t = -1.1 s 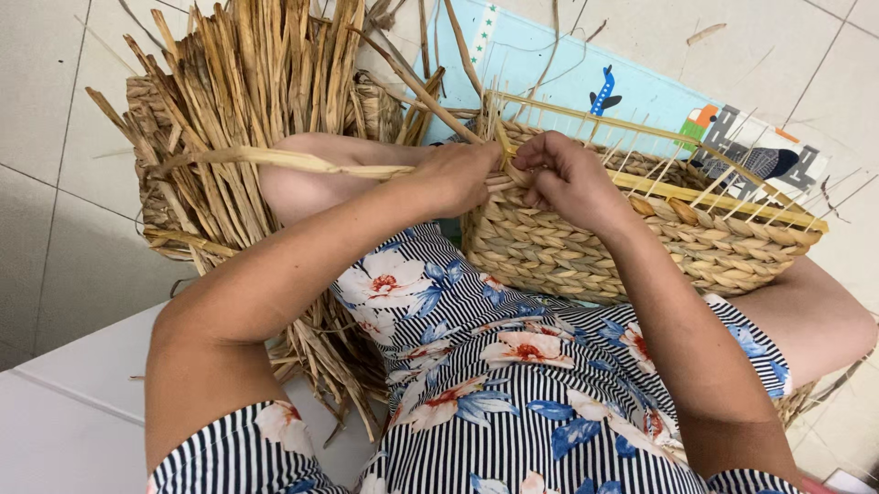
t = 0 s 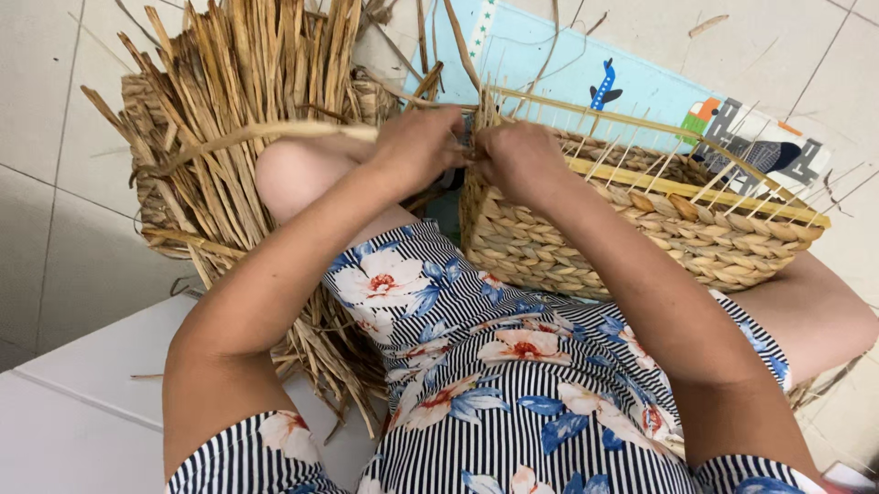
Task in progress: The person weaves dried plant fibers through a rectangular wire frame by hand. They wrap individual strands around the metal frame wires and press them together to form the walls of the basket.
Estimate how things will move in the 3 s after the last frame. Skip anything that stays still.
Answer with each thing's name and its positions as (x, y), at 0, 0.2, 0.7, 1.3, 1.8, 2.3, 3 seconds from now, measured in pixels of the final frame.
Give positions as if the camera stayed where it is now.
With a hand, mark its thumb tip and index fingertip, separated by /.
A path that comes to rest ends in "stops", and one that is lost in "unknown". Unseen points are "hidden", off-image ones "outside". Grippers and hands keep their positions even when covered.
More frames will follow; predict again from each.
woven basket on wire frame: (639, 217) (642, 216) (646, 226) (599, 135) (605, 187) (606, 192) (620, 166)
long dried fiber strand: (295, 129) (312, 73) (310, 54) outside (559, 104) (562, 214) (569, 165)
dried fiber strand: hidden hidden (475, 198) (733, 326) (768, 374) (728, 390) (705, 344)
left hand: (456, 160)/(449, 134) (439, 154)/(437, 149) (454, 237)/(451, 232) outside (489, 123)/(479, 108) (499, 189)/(462, 150) (708, 216)/(706, 214)
right hand: (474, 170)/(488, 163) (478, 161)/(488, 156) (478, 154)/(486, 148) (786, 131)/(785, 126) (751, 213)/(759, 202) (730, 233)/(730, 228) (734, 216)/(741, 213)

